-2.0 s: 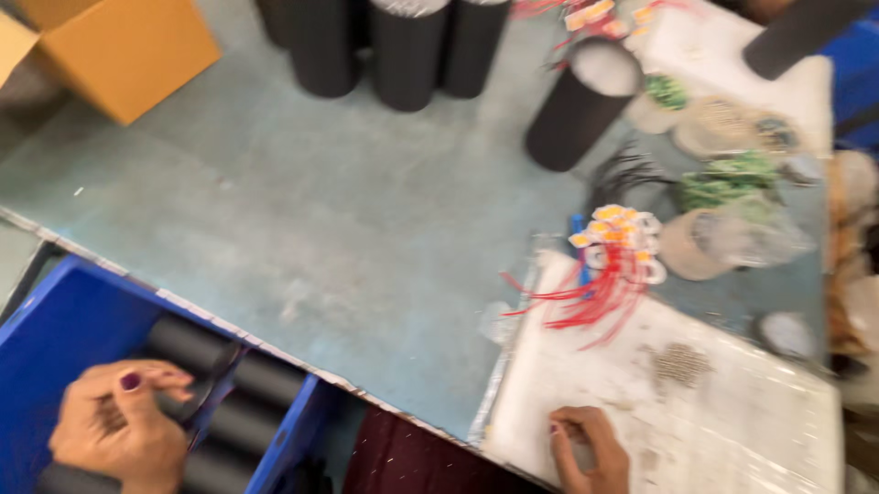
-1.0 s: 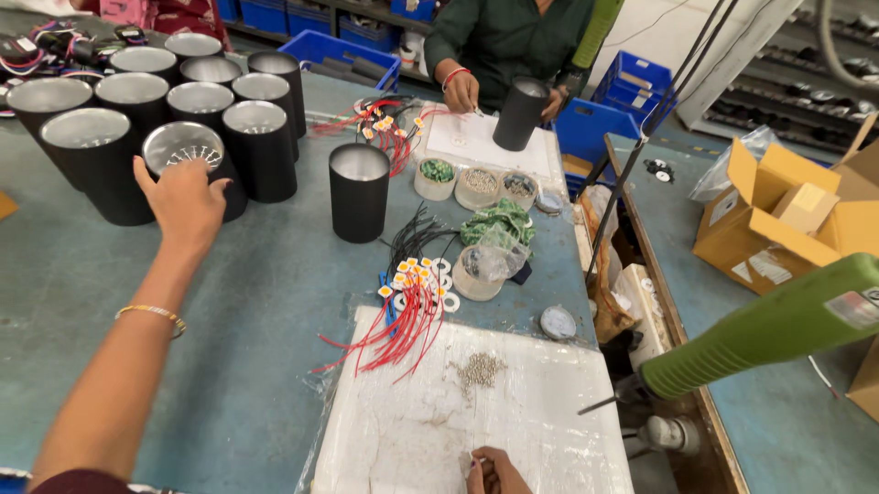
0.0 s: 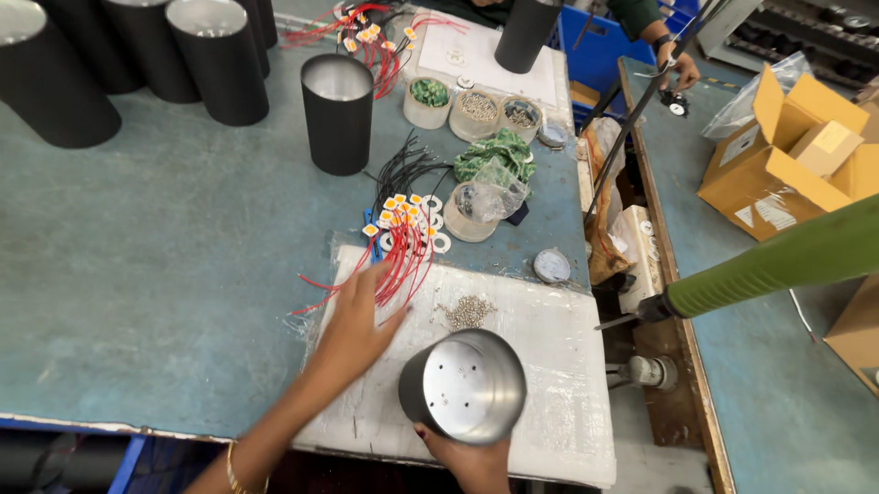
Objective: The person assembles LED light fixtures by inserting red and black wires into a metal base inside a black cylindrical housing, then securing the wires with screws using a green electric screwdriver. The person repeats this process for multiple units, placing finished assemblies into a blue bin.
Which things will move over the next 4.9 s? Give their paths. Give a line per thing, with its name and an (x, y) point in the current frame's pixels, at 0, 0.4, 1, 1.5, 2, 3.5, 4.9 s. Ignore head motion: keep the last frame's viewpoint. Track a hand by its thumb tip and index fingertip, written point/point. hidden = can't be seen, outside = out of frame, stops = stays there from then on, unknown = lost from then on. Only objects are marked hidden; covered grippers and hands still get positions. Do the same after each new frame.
black cylindrical housing: (463, 387) (460, 421) (462, 450) stops
LED chip with red and black wires: hidden hidden hidden (515, 455) (487, 477) (477, 463) (481, 437)
left hand: (405, 310)/(386, 269) (383, 280)/(370, 288) (365, 282)/(356, 281) (451, 491)/(445, 481) (411, 490)/(401, 477) (445, 452)/(443, 444) (446, 450)/(445, 437)
right hand: (421, 426)/(472, 378) (507, 481)/(510, 399) (555, 467)/(544, 440) (559, 476)/(613, 460) (581, 466)/(585, 455) (484, 489)/(490, 473) (481, 490)/(485, 478)

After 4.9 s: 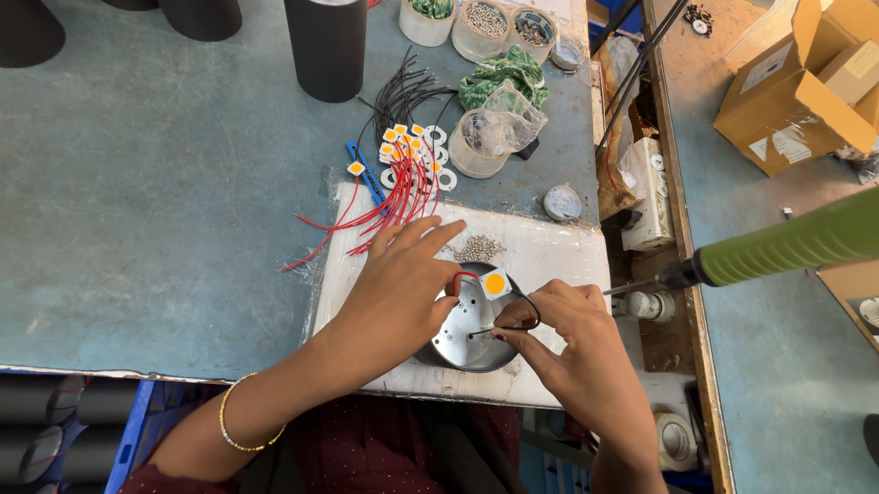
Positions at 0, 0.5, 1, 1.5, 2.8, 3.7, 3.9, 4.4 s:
black cylindrical housing: (470, 318) (470, 318) (470, 318) (470, 318) (470, 318) (472, 350) (456, 333) (456, 333)
LED chip with red and black wires: (494, 284) (505, 281) (481, 304) (477, 305) (499, 273) (484, 337) (471, 326) (457, 317)
left hand: (451, 304)/(450, 291) (441, 305)/(450, 297) (437, 323)/(450, 283) (426, 313)/(438, 301) (480, 284)/(480, 268) (472, 412)/(476, 324) (437, 343)/(438, 318) (418, 318)/(423, 312)

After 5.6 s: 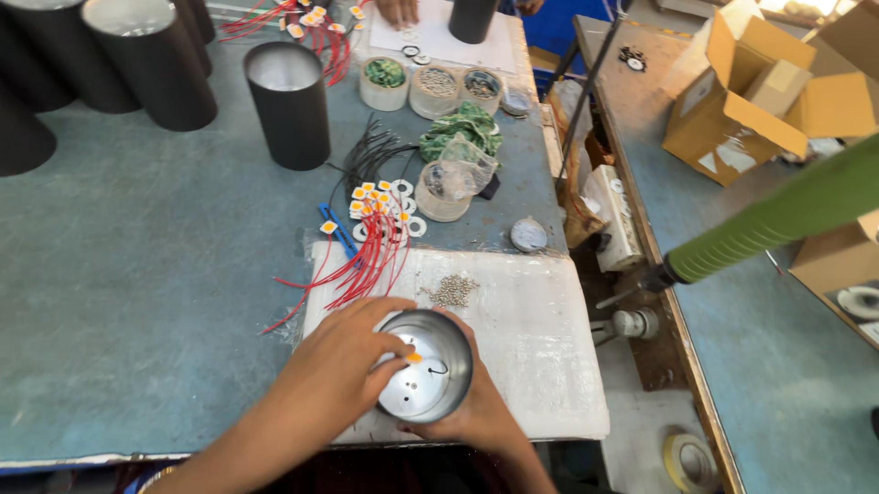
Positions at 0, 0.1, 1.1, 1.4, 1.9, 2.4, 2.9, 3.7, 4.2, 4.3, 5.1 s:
black cylindrical housing: (422, 366) (418, 373) (402, 359) stops
small translucent paste spatula: hidden hidden hidden hidden (541, 247) (549, 245) (550, 251) (539, 244) (555, 241) (552, 234) (520, 255)
left hand: (399, 367)/(405, 355) (399, 380)/(407, 368) (391, 367)/(404, 350) (384, 363)/(386, 357) (381, 367)/(382, 363) (385, 366)/(378, 368) (385, 365)/(381, 367) (385, 366)/(385, 363) (382, 366)/(383, 362) (383, 365)/(382, 361) (380, 366)/(385, 344)
right hand: (405, 432)/(438, 310) (425, 431)/(435, 304) (440, 355)/(436, 340) (525, 258)/(538, 232) (546, 250)/(549, 242) (544, 243)/(546, 238) (545, 247)/(547, 243) (543, 246)/(540, 244) (568, 243)/(565, 240) (567, 241)/(564, 239) (532, 262)/(528, 265)

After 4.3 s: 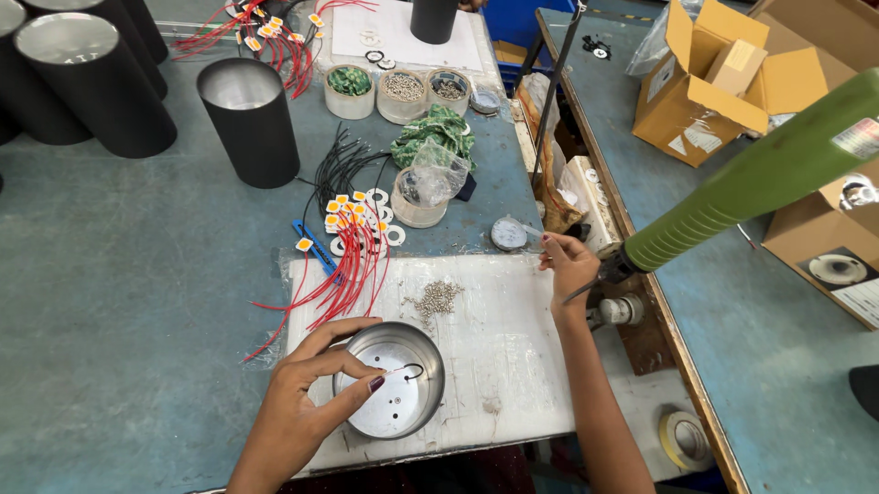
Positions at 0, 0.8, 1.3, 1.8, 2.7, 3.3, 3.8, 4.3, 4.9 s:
LED chip with red and black wires: (389, 372) (388, 366) (388, 359) (393, 349) (387, 344) (389, 345) (398, 356) (396, 358) (373, 361)
small translucent paste spatula: (533, 232) (503, 255) (483, 303) (422, 353) (403, 355) (419, 357) (531, 227) (516, 237) hidden
left hand: (373, 385)/(373, 380) (370, 386)/(374, 363) (371, 376)/(374, 361) (376, 358)/(376, 362) (365, 349)/(368, 365) (366, 351)/(373, 362) (374, 368)/(388, 357) (371, 369)/(385, 357) (348, 378)/(354, 357)
right hand: (548, 238)/(544, 235) (516, 261)/(511, 265) (499, 308)/(489, 310) (446, 368)/(447, 353) (447, 382)/(421, 363) (461, 365)/(452, 352) (535, 227)/(533, 221) (519, 238)/(514, 236) (416, 369)/(415, 360)

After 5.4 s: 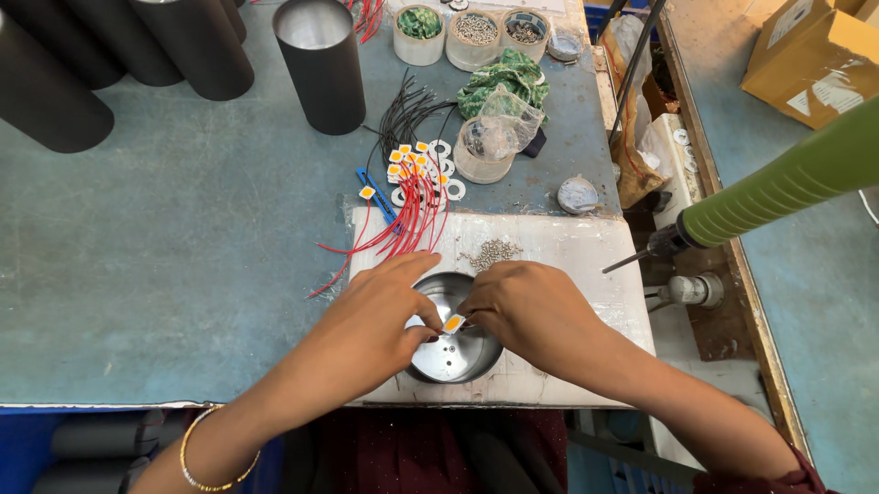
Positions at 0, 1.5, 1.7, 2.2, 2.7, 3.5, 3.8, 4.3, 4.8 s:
left hand: (424, 331)/(433, 324) (410, 336)/(424, 321) (406, 335)/(418, 319) (410, 333)/(426, 313) (429, 342)/(434, 316) (432, 346)/(439, 322) (432, 341)/(439, 320) (403, 328)/(410, 315) (415, 326)/(423, 309)
right hand: (474, 321)/(468, 316) (473, 325)/(480, 321) (469, 324)/(475, 316) (490, 319)/(487, 320) (472, 322)/(471, 322) (499, 370)/(472, 337) (499, 376)/(472, 341) (484, 389)/(465, 329) (484, 397)/(465, 332)

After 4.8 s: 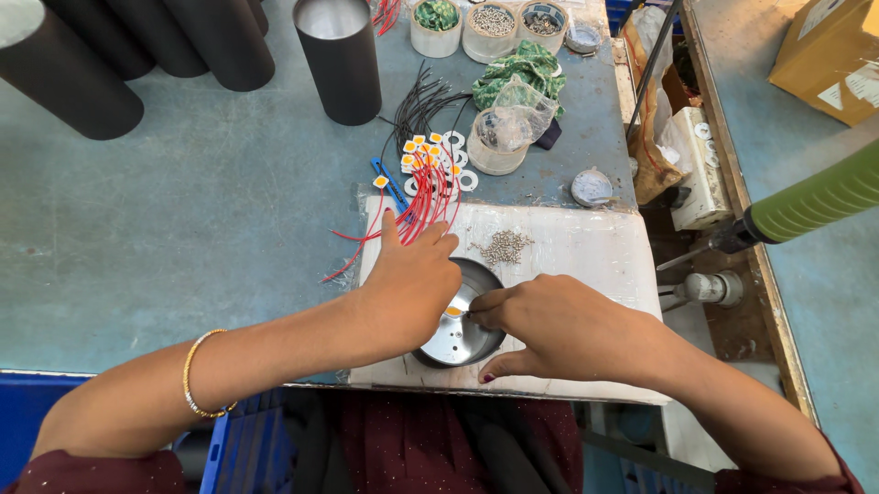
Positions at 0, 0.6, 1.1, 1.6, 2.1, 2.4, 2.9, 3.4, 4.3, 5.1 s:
left hand: (424, 310)/(432, 294) (425, 304)/(435, 288) (432, 309)/(436, 293) (429, 308)/(435, 298) (428, 311)/(433, 295) (428, 312)/(434, 294) (435, 314)/(436, 295) (436, 319)/(438, 299) (430, 313)/(434, 271) (471, 376)/(414, 279)
right hand: (489, 379)/(473, 316) (479, 396)/(471, 322) (495, 396)/(474, 323) (485, 412)/(474, 326) (494, 382)/(469, 324) (492, 385)/(458, 323) (490, 382)/(461, 324) (495, 388)/(458, 321) (487, 341)/(446, 293) (472, 194)/(476, 173)

